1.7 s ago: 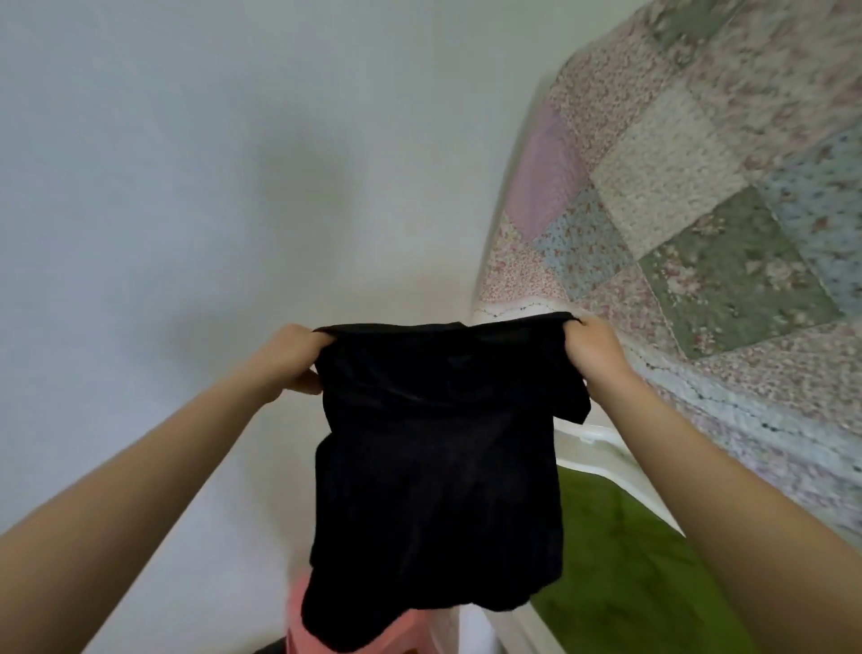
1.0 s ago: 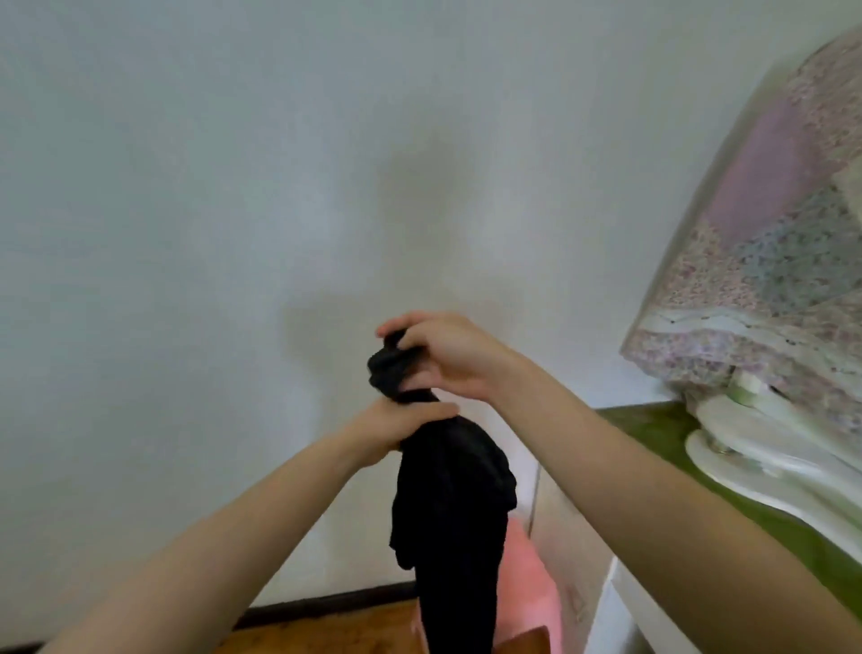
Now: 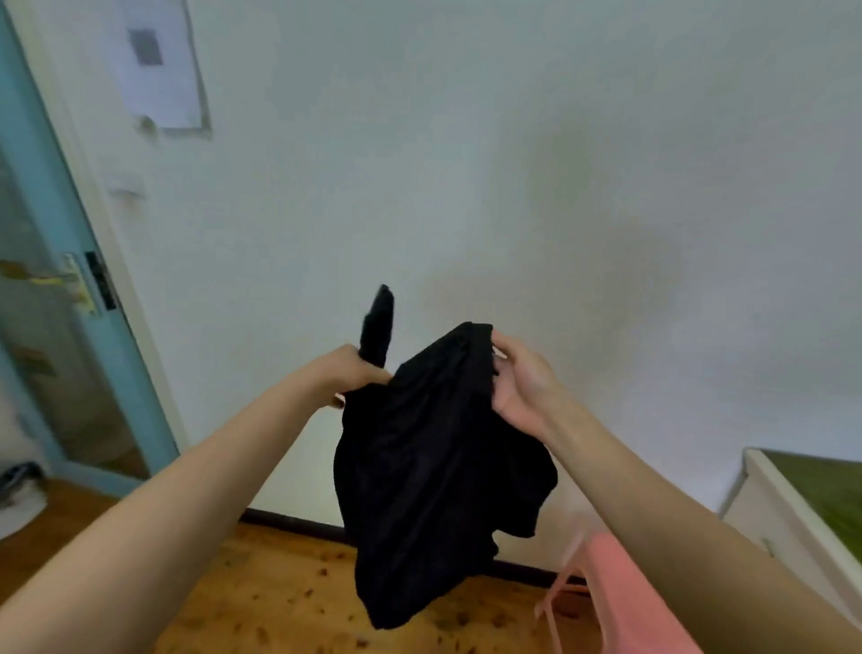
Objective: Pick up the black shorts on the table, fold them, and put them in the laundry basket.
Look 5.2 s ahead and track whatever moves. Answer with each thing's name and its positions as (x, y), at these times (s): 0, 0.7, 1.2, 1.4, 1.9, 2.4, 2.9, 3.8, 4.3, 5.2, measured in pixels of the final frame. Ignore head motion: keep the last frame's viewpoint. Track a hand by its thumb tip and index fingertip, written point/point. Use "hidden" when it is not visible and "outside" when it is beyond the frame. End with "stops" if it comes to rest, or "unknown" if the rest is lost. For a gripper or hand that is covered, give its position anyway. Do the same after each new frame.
black shorts: (431, 472) (528, 536) (571, 515) (563, 511) (582, 517) (561, 512) (516, 534) (496, 518) (505, 486) (493, 479)
left hand: (390, 383)/(367, 373) (506, 366)/(507, 371) (425, 416)/(435, 414) (425, 426)/(435, 427) (452, 444)/(474, 433) (438, 430)/(476, 416) (405, 441)/(400, 456) (395, 386)/(359, 387) (415, 410)/(382, 399) (445, 330)/(437, 344)
right hand: (481, 340)/(465, 336) (516, 483)/(519, 446) (671, 523)/(696, 527) (694, 512)/(717, 506) (700, 494)/(719, 483) (666, 447)/(705, 464) (632, 423)/(642, 437) (599, 404)/(629, 417) (646, 419)/(664, 422) (569, 368)/(573, 365)

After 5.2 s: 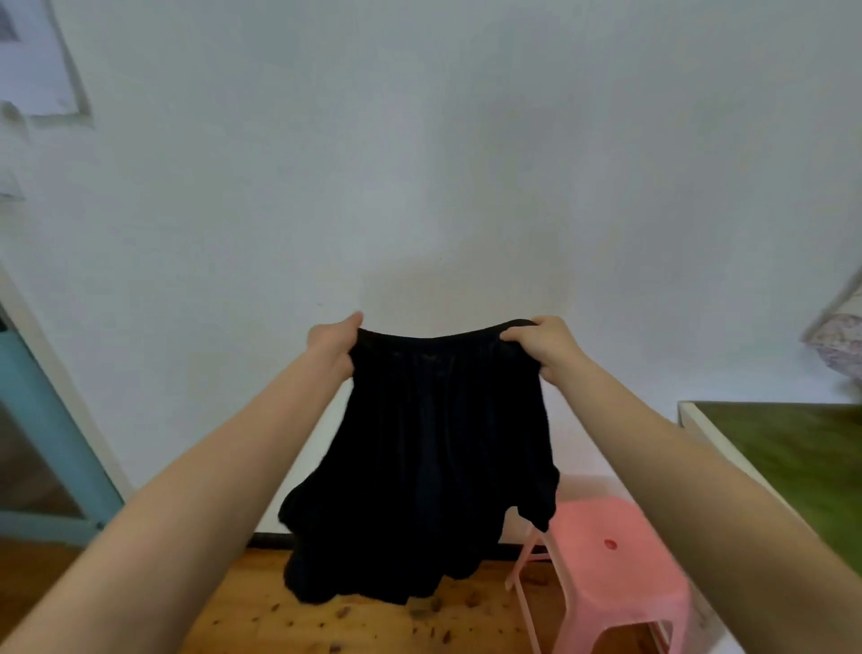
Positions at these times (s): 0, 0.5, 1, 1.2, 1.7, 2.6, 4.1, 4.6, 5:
black shorts: (431, 465) (444, 429) (479, 484) (475, 480) (461, 493) (502, 487) (487, 507) (468, 503) (449, 465)
left hand: (369, 316)/(363, 331) (467, 305)/(477, 312) (438, 381)/(439, 362) (452, 361)/(460, 360) (483, 335)/(499, 360) (491, 478)/(481, 356) (469, 514)/(489, 386) (452, 466)/(467, 442) (466, 428)/(457, 446)
right hand: (499, 343)/(503, 339) (441, 333)/(448, 312) (466, 320)/(472, 308) (484, 313)/(499, 312) (476, 423)/(475, 340) (476, 403)/(474, 396) (518, 451)/(506, 433) (485, 496)/(473, 401) (499, 464)/(478, 398)

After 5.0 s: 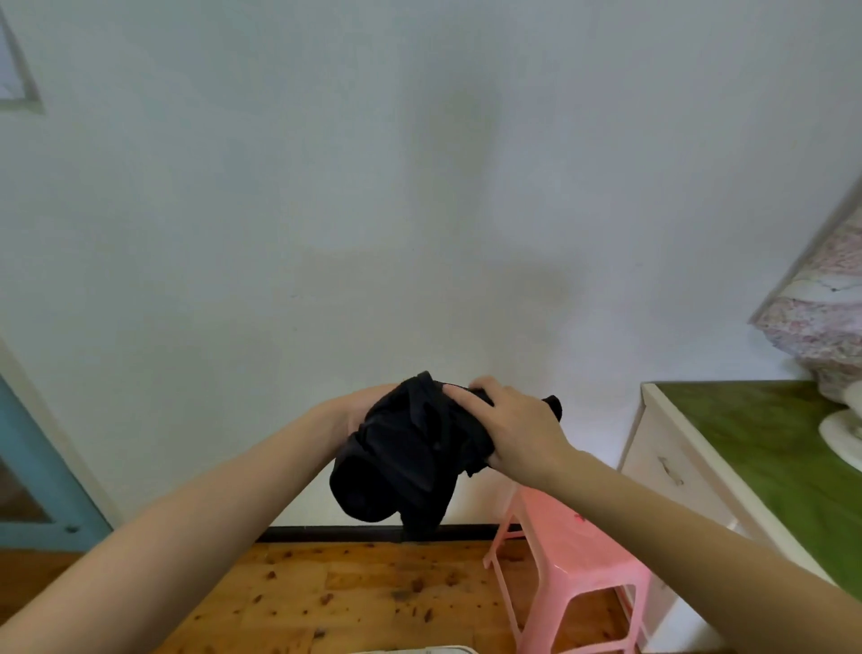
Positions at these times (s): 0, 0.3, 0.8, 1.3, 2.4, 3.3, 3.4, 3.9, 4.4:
black shorts: (420, 448) (448, 439) (463, 449) (452, 414) (426, 641) outside outside outside outside
left hand: (436, 412)/(426, 428) (395, 355)/(429, 402) (418, 429)/(424, 402) (400, 404)/(399, 383) (378, 639)/(378, 623) outside outside outside outside
right hand: (468, 445)/(447, 383) (476, 458)/(470, 454) (474, 444)/(477, 460) (512, 383)/(481, 389) (470, 621)/(466, 619) outside outside outside outside

